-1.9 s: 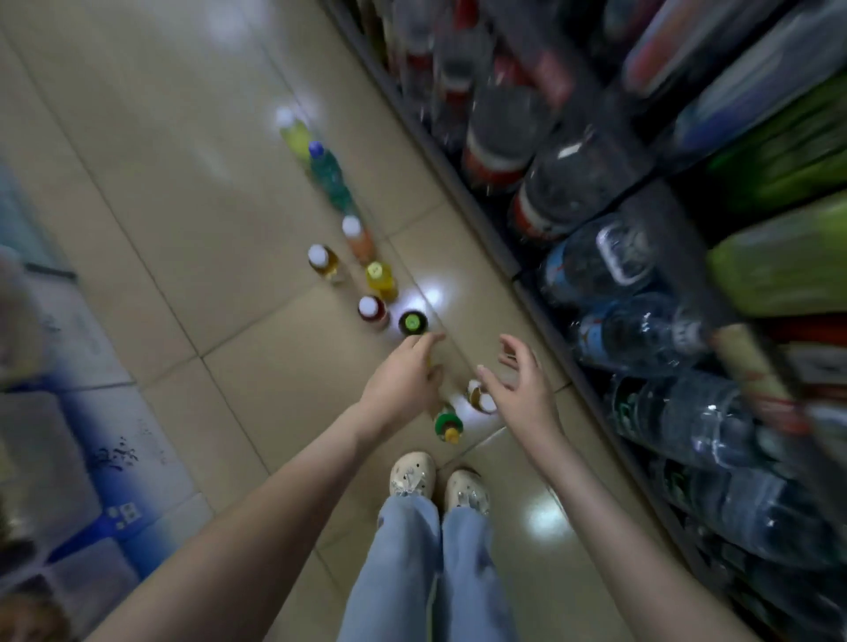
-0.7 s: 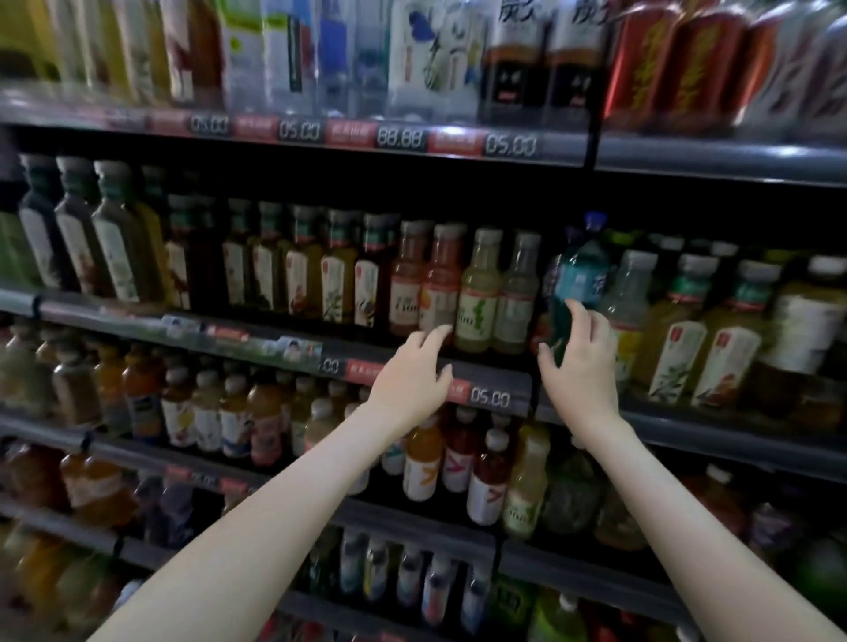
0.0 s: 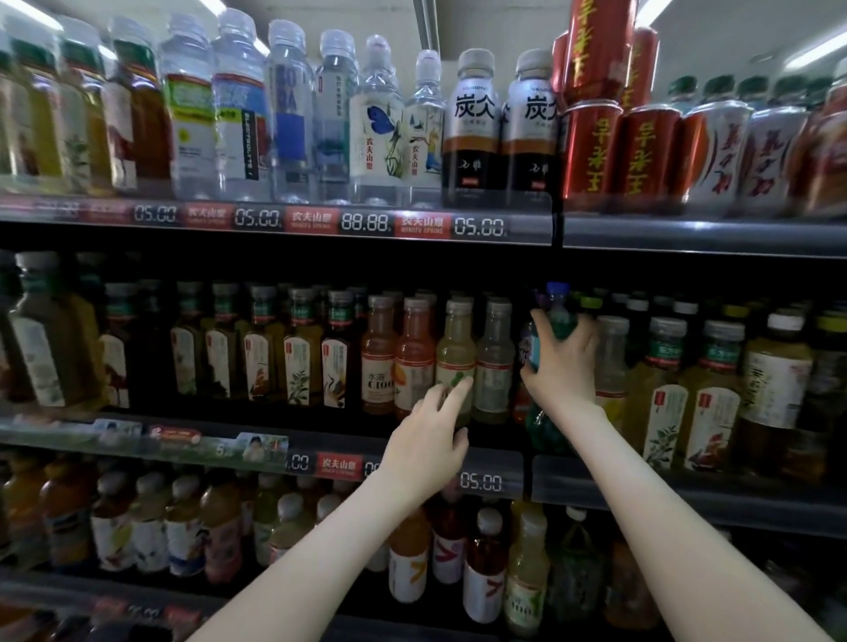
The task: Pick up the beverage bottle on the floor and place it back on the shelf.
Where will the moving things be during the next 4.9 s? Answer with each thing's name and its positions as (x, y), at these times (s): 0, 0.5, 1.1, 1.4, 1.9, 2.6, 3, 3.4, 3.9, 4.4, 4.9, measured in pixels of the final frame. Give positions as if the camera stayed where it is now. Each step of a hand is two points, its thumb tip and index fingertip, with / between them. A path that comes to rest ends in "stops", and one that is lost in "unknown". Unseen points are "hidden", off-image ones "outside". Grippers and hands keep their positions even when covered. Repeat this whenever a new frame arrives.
teal soda bottle with blue cap: (553, 364) (542, 381) outside outside outside outside outside outside hidden hidden hidden
left hand: (464, 421)/(467, 366) (542, 425)/(511, 345) outside outside outside outside outside outside (718, 614)/(698, 575) (582, 437)/(575, 382) (634, 407)/(609, 335)
right hand: (527, 360)/(538, 309) (526, 405)/(519, 351) outside outside outside outside outside outside (777, 581)/(771, 543) (666, 450)/(680, 395) (697, 448)/(696, 397)

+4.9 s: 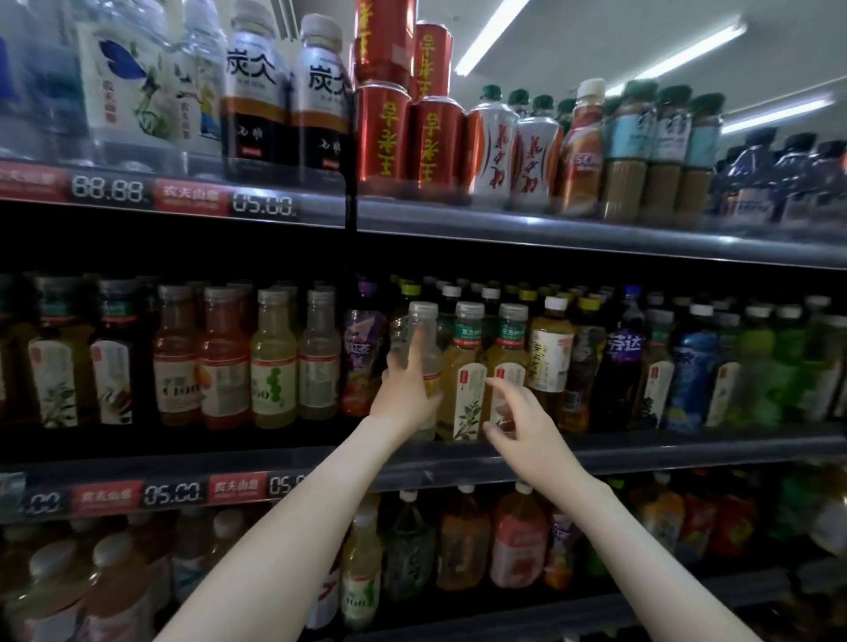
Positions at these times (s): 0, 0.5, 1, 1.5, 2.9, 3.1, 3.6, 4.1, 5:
cloudy white C100 lemon drink bottle: (421, 368) (448, 370) (394, 507) outside (302, 377) (310, 369) stops
yellow tea bottle with green leaf label: (463, 373) (463, 373) (463, 373) (463, 373) (463, 373) (463, 373) (463, 373) (463, 371) (453, 357)
left hand: (444, 386)/(419, 319) (455, 403)/(426, 337) (404, 590)/(376, 483) outside (227, 434)/(231, 380) (275, 430)/(278, 375) (421, 390)/(402, 336) (487, 377)/(485, 304) (480, 383)/(434, 336)
right hand: (485, 419)/(486, 372) (467, 419)/(490, 363) (361, 522)/(369, 488) outside/(157, 636) (263, 395)/(322, 358) (285, 408)/(322, 377) (483, 368)/(506, 318) (495, 394)/(499, 341) (479, 393)/(479, 337)

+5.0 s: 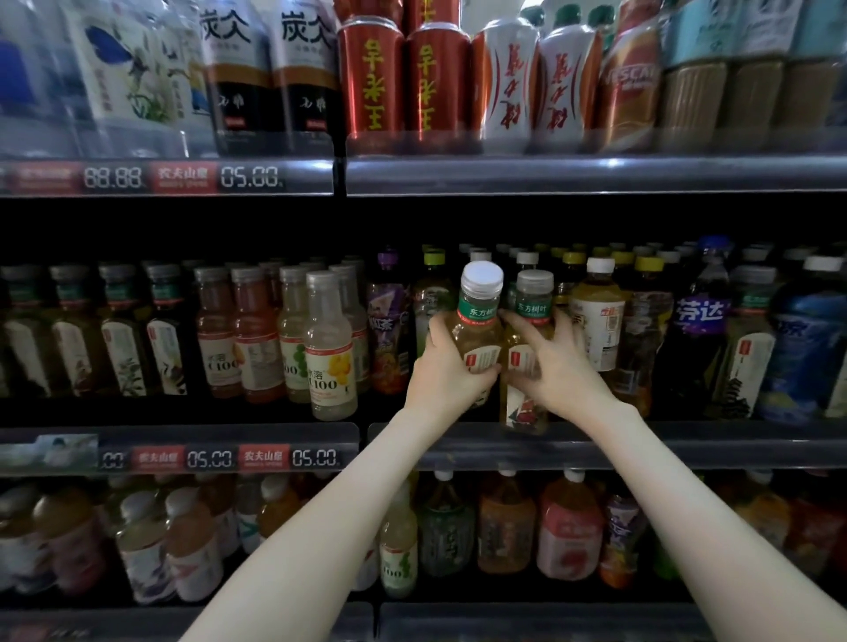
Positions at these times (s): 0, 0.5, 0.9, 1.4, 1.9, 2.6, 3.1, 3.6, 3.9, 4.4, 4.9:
yellow tea bottle with green leaf label: (476, 331) (368, 337) (248, 377) (51, 394) outside outside outside outside outside (13, 380) (143, 339)
yellow tea bottle with red sailboat label: (528, 351) (522, 345) (394, 360) (115, 357) outside outside outside outside outside outside (2, 347)
left hand: (501, 360)/(451, 308) (411, 367)/(339, 314) (286, 409)/(209, 357) (47, 409)/(36, 362) outside outside outside outside outside outside (24, 368)/outside
right hand: (505, 371)/(505, 308) (501, 377)/(498, 332) (379, 395)/(379, 340) (132, 375)/(137, 314) (4, 461)/(12, 385) outside outside outside outside outside/(50, 349) (86, 363)/(161, 324)

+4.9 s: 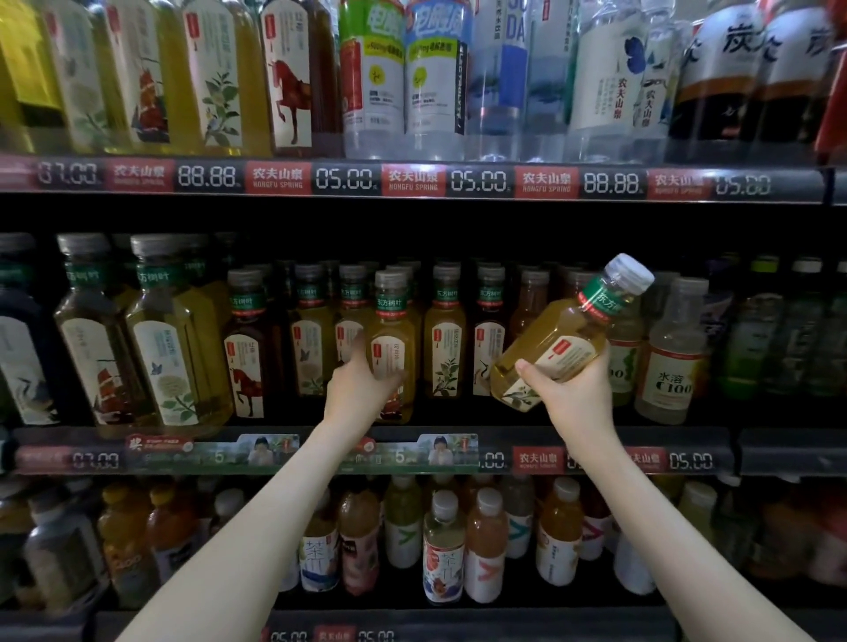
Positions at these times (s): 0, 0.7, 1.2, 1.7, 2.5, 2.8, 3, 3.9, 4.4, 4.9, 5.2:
yellow tea bottle with green leaf label: (562, 342) (446, 348) stops
left hand: (405, 368)/(360, 328) (413, 368)/(366, 328) (494, 389)/(495, 349) (777, 482)/(766, 435) outside outside outside outside outside outside outside
right hand: (518, 364)/(574, 327) (424, 383)/(449, 343) (532, 398)/(540, 368) outside outside outside outside outside outside outside outside

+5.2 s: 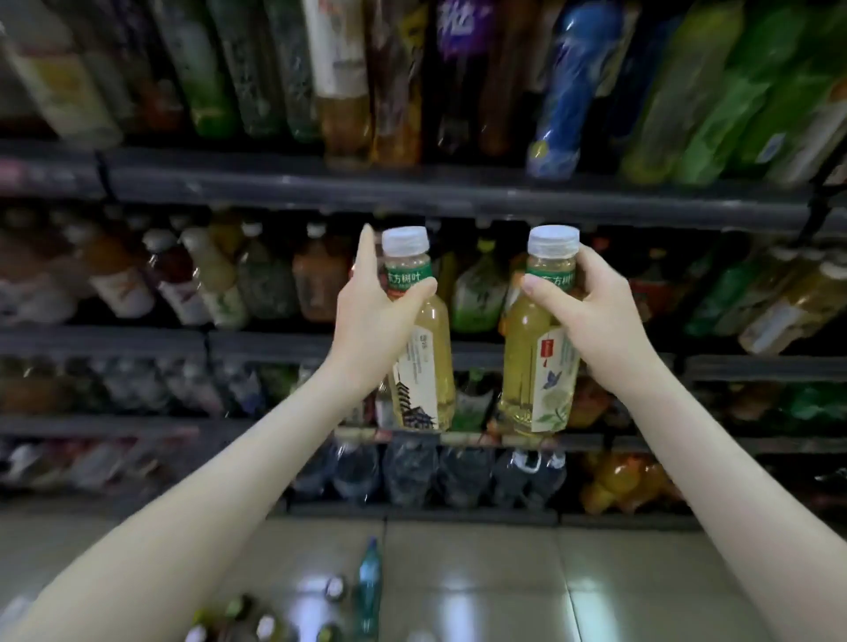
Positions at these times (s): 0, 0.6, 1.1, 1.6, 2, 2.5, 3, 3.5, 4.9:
yellow tea bottle with black pagoda label: (417, 334) (46, 536) outside outside outside outside outside outside outside
yellow tea bottle with flower and butterfly label: (543, 334) (191, 473) outside outside outside outside outside outside outside
left hand: (430, 280)/(385, 222) (34, 455)/(24, 436) outside outside outside outside outside outside outside
right hand: (525, 279)/(531, 256) (118, 418)/(130, 397) outside outside outside outside outside outside outside

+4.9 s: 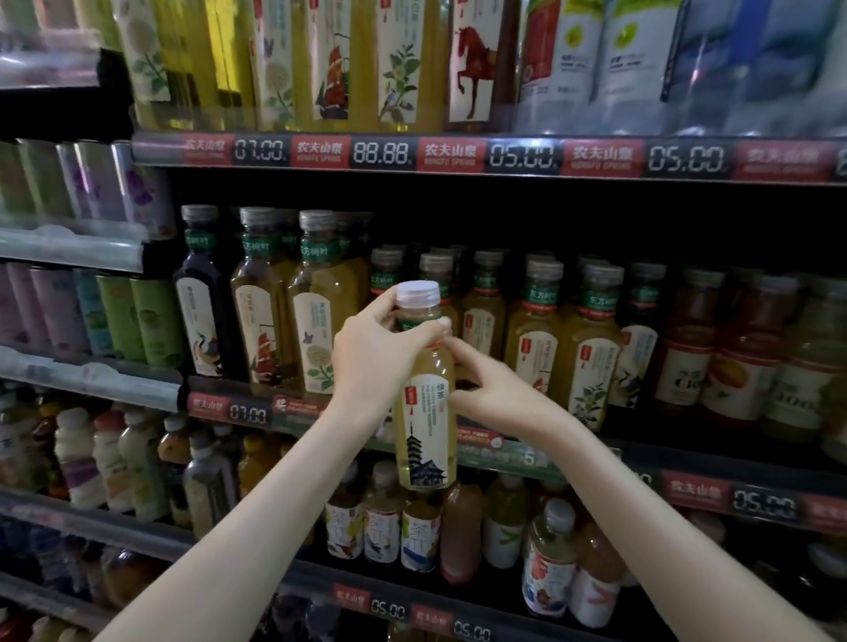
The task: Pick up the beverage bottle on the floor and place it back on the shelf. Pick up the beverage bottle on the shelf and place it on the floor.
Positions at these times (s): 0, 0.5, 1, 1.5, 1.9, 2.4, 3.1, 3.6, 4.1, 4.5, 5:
yellow tea bottle with black pagoda label: (423, 388) (496, 332) (481, 341) (482, 336) (485, 339) (485, 339) hidden hidden hidden hidden hidden
yellow tea bottle with flower and butterfly label: (438, 285) (436, 332) (430, 337) (430, 331) (426, 337) (426, 337) hidden hidden hidden hidden hidden
left hand: (449, 319)/(436, 291) (446, 279)/(428, 244) (444, 304)/(421, 243) (450, 355)/(450, 291) (591, 377)/(605, 314) outside outside outside outside outside unknown
right hand: (435, 395)/(429, 326) (457, 348)/(507, 289) (459, 348)/(504, 281) (469, 368)/(467, 296) (643, 368)/(655, 307) outside outside outside outside outside unknown

